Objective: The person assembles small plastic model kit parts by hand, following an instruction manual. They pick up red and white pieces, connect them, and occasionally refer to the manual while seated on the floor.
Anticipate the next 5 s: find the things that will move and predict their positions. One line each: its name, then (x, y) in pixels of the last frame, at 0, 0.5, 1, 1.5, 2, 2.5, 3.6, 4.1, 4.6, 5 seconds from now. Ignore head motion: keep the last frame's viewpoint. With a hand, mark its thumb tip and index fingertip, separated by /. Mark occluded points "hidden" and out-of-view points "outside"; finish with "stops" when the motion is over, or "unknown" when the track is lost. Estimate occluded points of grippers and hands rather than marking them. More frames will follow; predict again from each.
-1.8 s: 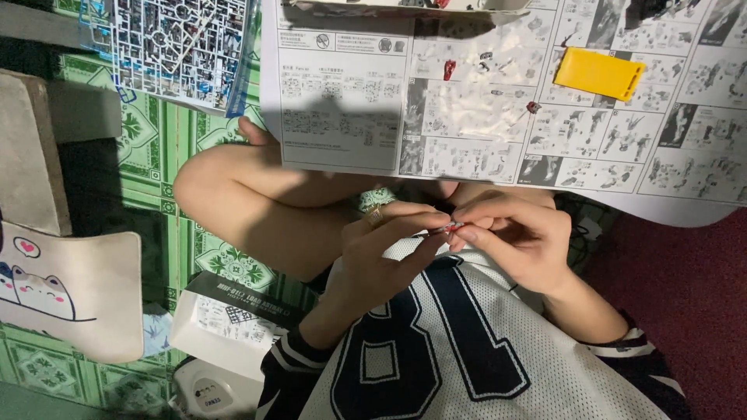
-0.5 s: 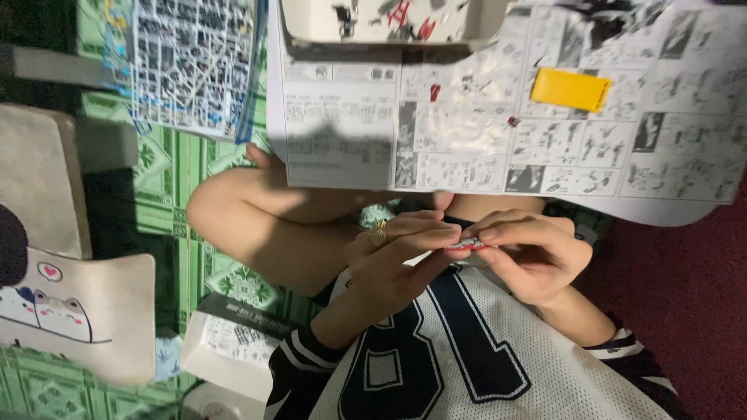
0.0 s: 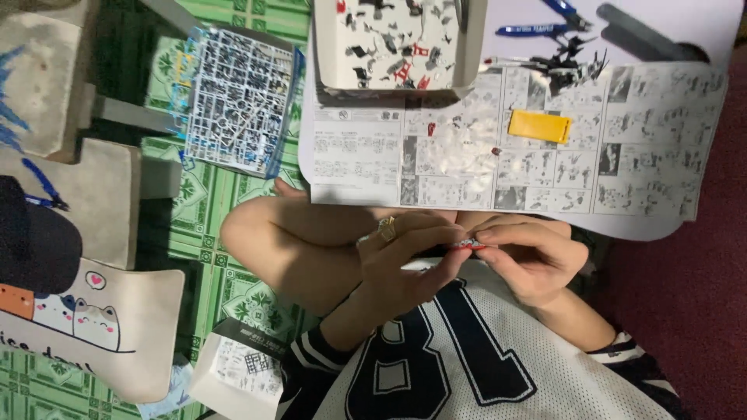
red and grey model assembly: (469, 244) (485, 277) (493, 296) (491, 295) (487, 314) (482, 304) (417, 232) (401, 218) (404, 217) (409, 213)
stack of plastic sprues: (239, 103) (239, 103) (239, 103) (239, 103) (239, 103) (239, 103) (239, 103) (239, 103) (198, 162) (217, 202)
left hand: (467, 251)/(463, 231) (473, 290)/(478, 272) (483, 318)/(489, 297) (478, 308)/(488, 291) (473, 323)/(480, 310) (473, 312)/(476, 312) (175, 264)/(165, 255) (266, 174)/(253, 158) (260, 223)/(246, 218) (263, 266)/(251, 263)
right hand: (477, 249)/(482, 238) (483, 280)/(483, 264) (489, 298)/(484, 282) (487, 294)/(485, 281) (485, 311)/(478, 299) (483, 306)/(482, 290) (424, 232)/(421, 225) (406, 214)/(405, 211) (411, 217)/(411, 215) (415, 221)/(410, 212)

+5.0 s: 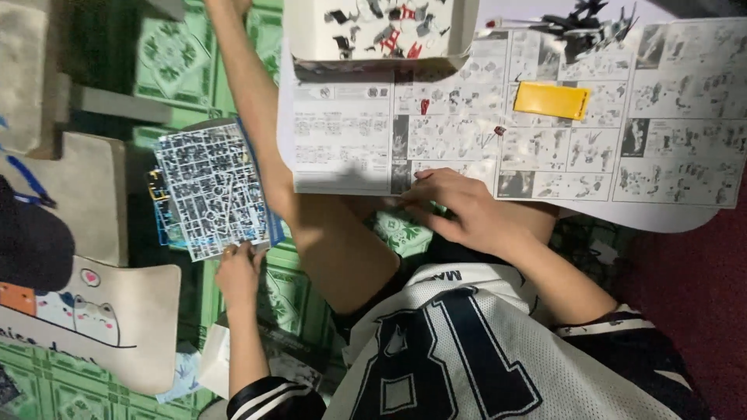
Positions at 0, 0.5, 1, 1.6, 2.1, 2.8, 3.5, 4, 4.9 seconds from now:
red and grey model assembly: (403, 202) (409, 209) (401, 182) (402, 178) (412, 184) (418, 186) (425, 180) (405, 178) (436, 217)
tiny grey model piece: hidden hidden (467, 117) (474, 133) (461, 169) (445, 175) (449, 169) (487, 144) (520, 175)
left hand: (264, 254)/(252, 251) (408, 223)/(398, 212) (408, 189)/(401, 171) (404, 188)/(399, 174) (409, 194)/(407, 176) (411, 195)/(411, 179) (418, 191)/(419, 175) (402, 185)/(404, 171) (431, 223)/(433, 207)
right hand: (410, 210)/(403, 201) (420, 204)/(413, 203) (478, 120)/(471, 118) (479, 132)/(480, 135) (466, 174)/(470, 160) (453, 182)/(450, 173) (456, 176)/(464, 163) (502, 159)/(498, 161) (525, 179)/(532, 173)

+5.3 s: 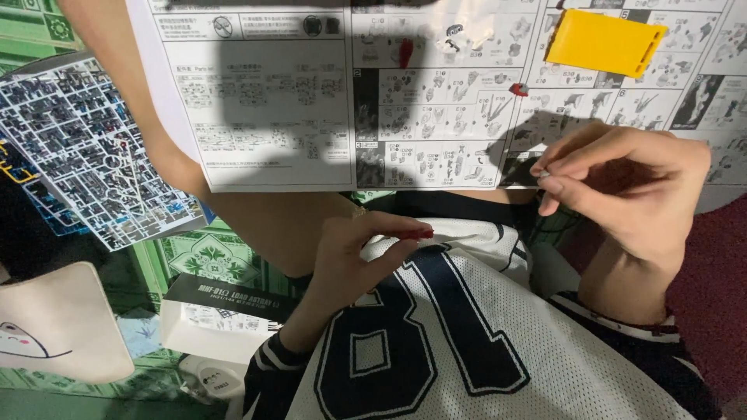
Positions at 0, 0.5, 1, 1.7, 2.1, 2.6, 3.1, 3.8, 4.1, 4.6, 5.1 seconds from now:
red and grey model assembly: (418, 233) (425, 236) (413, 238) (418, 233) (412, 229) (424, 225) (437, 234) (442, 228) (440, 220) (404, 198) (419, 213)
tiny grey model piece: (542, 174) (554, 174) (544, 144) (538, 140) (507, 145) (509, 149) hidden hidden hidden hidden hidden
left hand: (418, 244)/(421, 227) (422, 243)/(425, 231) (410, 245)/(411, 235) (413, 238)/(420, 227) (410, 240)/(409, 222) (418, 238)/(411, 219) (425, 246)/(428, 224) (431, 247)/(433, 225) (432, 237)/(430, 211) (400, 215)/(392, 201) (413, 226)/(421, 202)
right hand: (540, 182)/(555, 176) (548, 178)/(570, 177) (542, 137)/(563, 140) (543, 135)/(548, 139) (510, 144)/(515, 146) (512, 154)/(517, 152) (445, 236)/(432, 225) (452, 217)/(445, 219) (450, 213)/(438, 209) (448, 215)/(431, 201) (466, 221)/(449, 215)

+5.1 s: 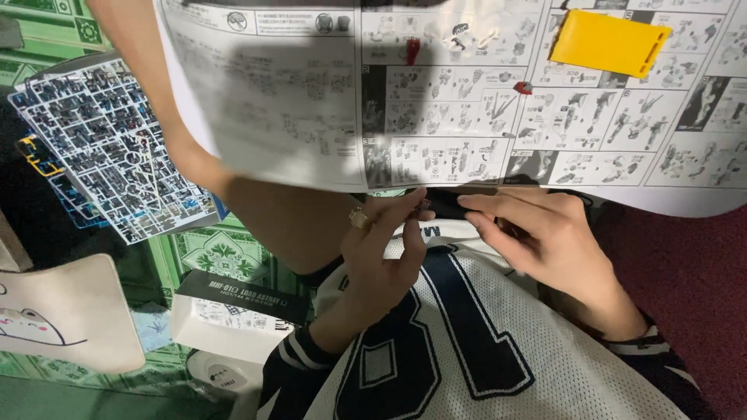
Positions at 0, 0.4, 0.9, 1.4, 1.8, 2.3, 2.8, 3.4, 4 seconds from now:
red and grey model assembly: (423, 204) (465, 217) (473, 218) (476, 221) (458, 218) (445, 221) (426, 231) (357, 186) (351, 170)
left hand: (416, 217)/(424, 194) (458, 233)/(462, 219) (465, 228)/(469, 228) (472, 235)/(473, 226) (461, 234)/(458, 196) (455, 243)/(444, 195) (435, 248)/(427, 213) (362, 203)/(351, 176) (356, 184)/(348, 155)
right hand: (468, 212)/(452, 206) (476, 222)/(459, 214) (479, 222)/(467, 220) (481, 220)/(466, 219) (472, 218)/(455, 221) (478, 212)/(464, 215) (499, 217)/(491, 202) (582, 146)/(581, 130) (601, 127)/(601, 100)

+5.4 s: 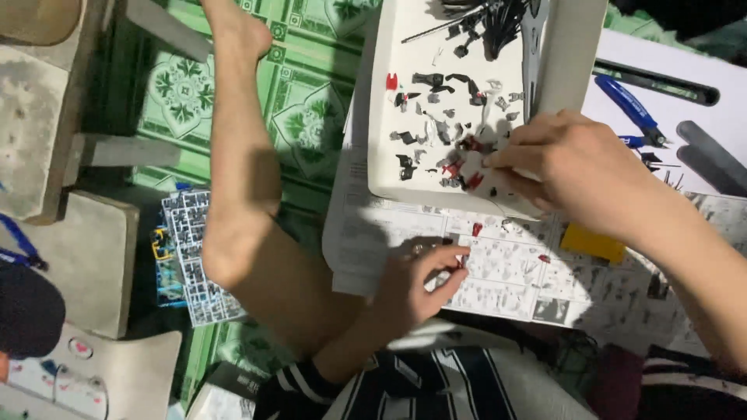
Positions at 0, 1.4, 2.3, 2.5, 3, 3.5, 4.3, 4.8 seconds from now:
red and grey model assembly: (462, 259) (497, 297) (476, 269) (481, 273) (486, 279) (511, 292) (511, 293) (520, 301)
small dark grey model piece: (486, 163) (592, 297) (564, 301) (554, 306) (547, 318) (525, 307) (523, 299) (530, 306)
left hand: (463, 278)/(468, 252) (502, 311)/(501, 283) (479, 283)/(476, 262) (483, 285)/(483, 265) (487, 289)/(488, 275) (510, 291)/(509, 285) (516, 303)/(513, 288) (519, 312)/(515, 296)
right hand: (502, 179)/(497, 174) (600, 297)/(599, 289) (566, 307)/(574, 299) (554, 311)/(565, 308) (548, 322)/(553, 319) (527, 315)/(537, 313) (522, 301)/(531, 300) (527, 305)/(538, 294)

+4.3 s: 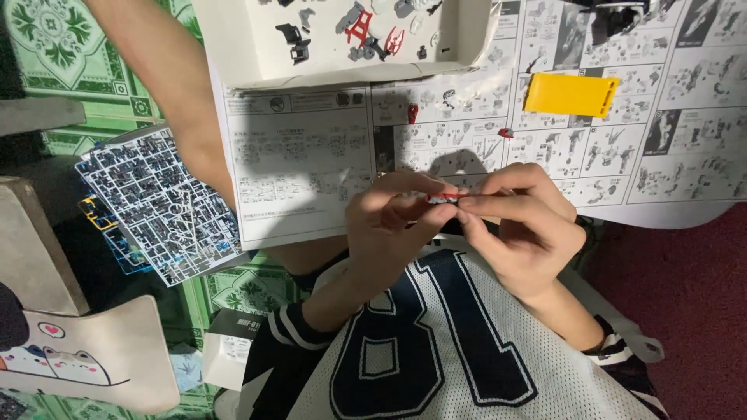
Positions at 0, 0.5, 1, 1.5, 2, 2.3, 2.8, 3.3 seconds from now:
red and grey model assembly: (444, 198) (454, 206) (456, 204) (461, 221) (467, 218) (461, 209) (443, 203) (389, 182)
small dark grey model piece: (459, 202) (467, 209) (465, 207) (470, 224) (474, 220) (471, 210) (449, 203) hidden
left hand: (448, 209)/(444, 192) (454, 220)/(444, 202) (456, 217)/(452, 195) (461, 229)/(459, 215) (464, 227)/(462, 211) (460, 221)/(463, 192) (440, 214)/(445, 198) (389, 189)/(388, 177)
right hand: (459, 205)/(469, 201) (465, 208)/(477, 193) (466, 206)/(475, 197) (468, 224)/(473, 209) (472, 217)/(477, 205) (477, 209)/(468, 201) (460, 204)/(446, 198) (471, 117)/(465, 116)

